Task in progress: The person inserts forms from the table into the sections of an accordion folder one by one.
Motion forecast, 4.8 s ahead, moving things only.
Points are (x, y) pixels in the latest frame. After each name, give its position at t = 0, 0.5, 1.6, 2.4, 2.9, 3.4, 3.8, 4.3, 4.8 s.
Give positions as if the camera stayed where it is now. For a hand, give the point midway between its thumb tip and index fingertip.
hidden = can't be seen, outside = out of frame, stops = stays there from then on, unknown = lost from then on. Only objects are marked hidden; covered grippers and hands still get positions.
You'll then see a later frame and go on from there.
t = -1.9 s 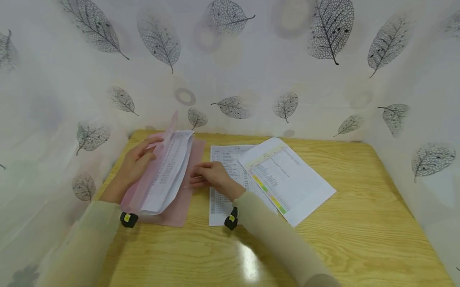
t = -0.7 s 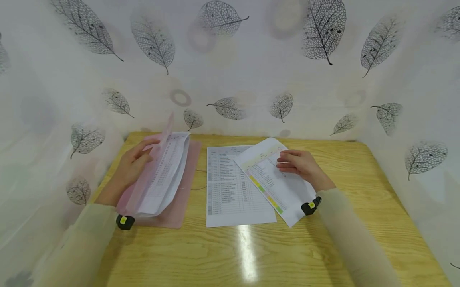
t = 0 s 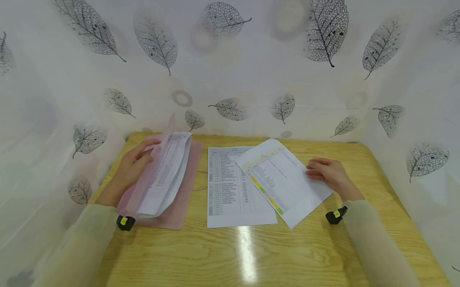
white form with yellow and green stripes: (283, 181) (283, 181) (283, 181) (283, 182) (271, 183) (275, 181) (279, 179) stops
right hand: (309, 162) (321, 166) (321, 172) (318, 182) (310, 180) (298, 178) (302, 182) (306, 179) (304, 183)

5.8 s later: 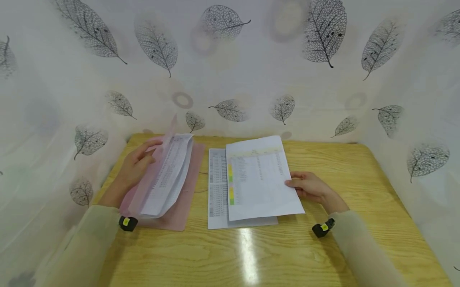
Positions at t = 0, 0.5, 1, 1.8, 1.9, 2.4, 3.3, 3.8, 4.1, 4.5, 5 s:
white form with yellow and green stripes: (261, 177) (244, 172) (229, 172) (219, 171) (219, 170) (217, 172) (210, 173) (204, 174) (202, 175) (198, 176) (195, 176)
right hand: (284, 181) (269, 178) (254, 177) (245, 176) (245, 176) (243, 177) (237, 177) (228, 181) (226, 182) (221, 184) (218, 183)

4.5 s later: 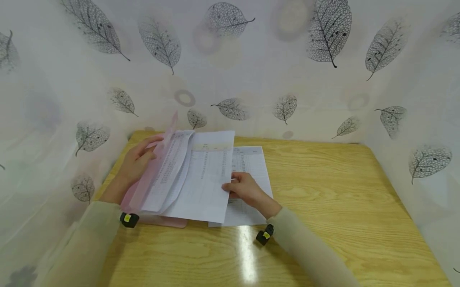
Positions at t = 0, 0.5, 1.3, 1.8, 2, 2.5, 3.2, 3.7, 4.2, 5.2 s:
white form with yellow and green stripes: (200, 174) (197, 173) (193, 178) (192, 178) (191, 178) (190, 178) (190, 179) (187, 179) (184, 179) (182, 180)
right hand: (222, 182) (219, 181) (204, 183) (200, 184) (198, 185) (192, 185) (195, 185) (187, 185) stops

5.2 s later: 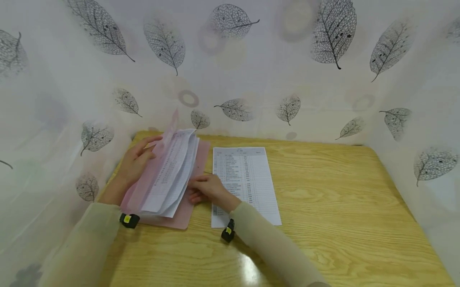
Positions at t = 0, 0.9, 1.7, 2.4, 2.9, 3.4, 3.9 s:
right hand: (188, 184) (231, 176) (266, 171) (270, 173) stops

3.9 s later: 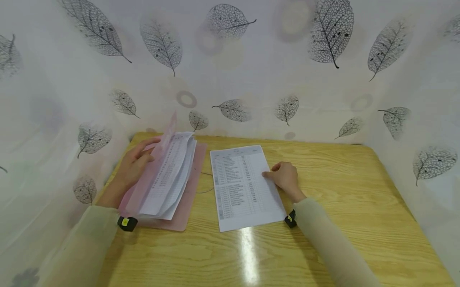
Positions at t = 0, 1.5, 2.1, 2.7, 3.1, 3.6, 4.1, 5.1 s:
white form with gray printed table: (244, 186) (244, 189) (239, 178) (228, 175) (224, 175) (227, 173) (221, 175) (221, 173)
right hand: (269, 173) (266, 176) (262, 170) (253, 169) (250, 168) (254, 167) (248, 168) (248, 165)

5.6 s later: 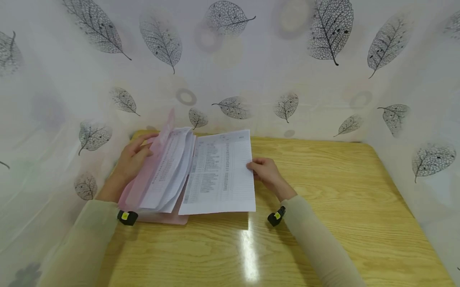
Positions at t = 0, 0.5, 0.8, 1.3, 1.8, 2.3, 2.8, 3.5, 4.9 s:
white form with gray printed table: (219, 172) (212, 174) (207, 174) (202, 176) (198, 177) (194, 180) (191, 181) (192, 182) (185, 181)
right hand: (246, 164) (240, 167) (234, 167) (229, 170) (223, 172) (209, 174) (202, 175) (203, 175) (190, 173)

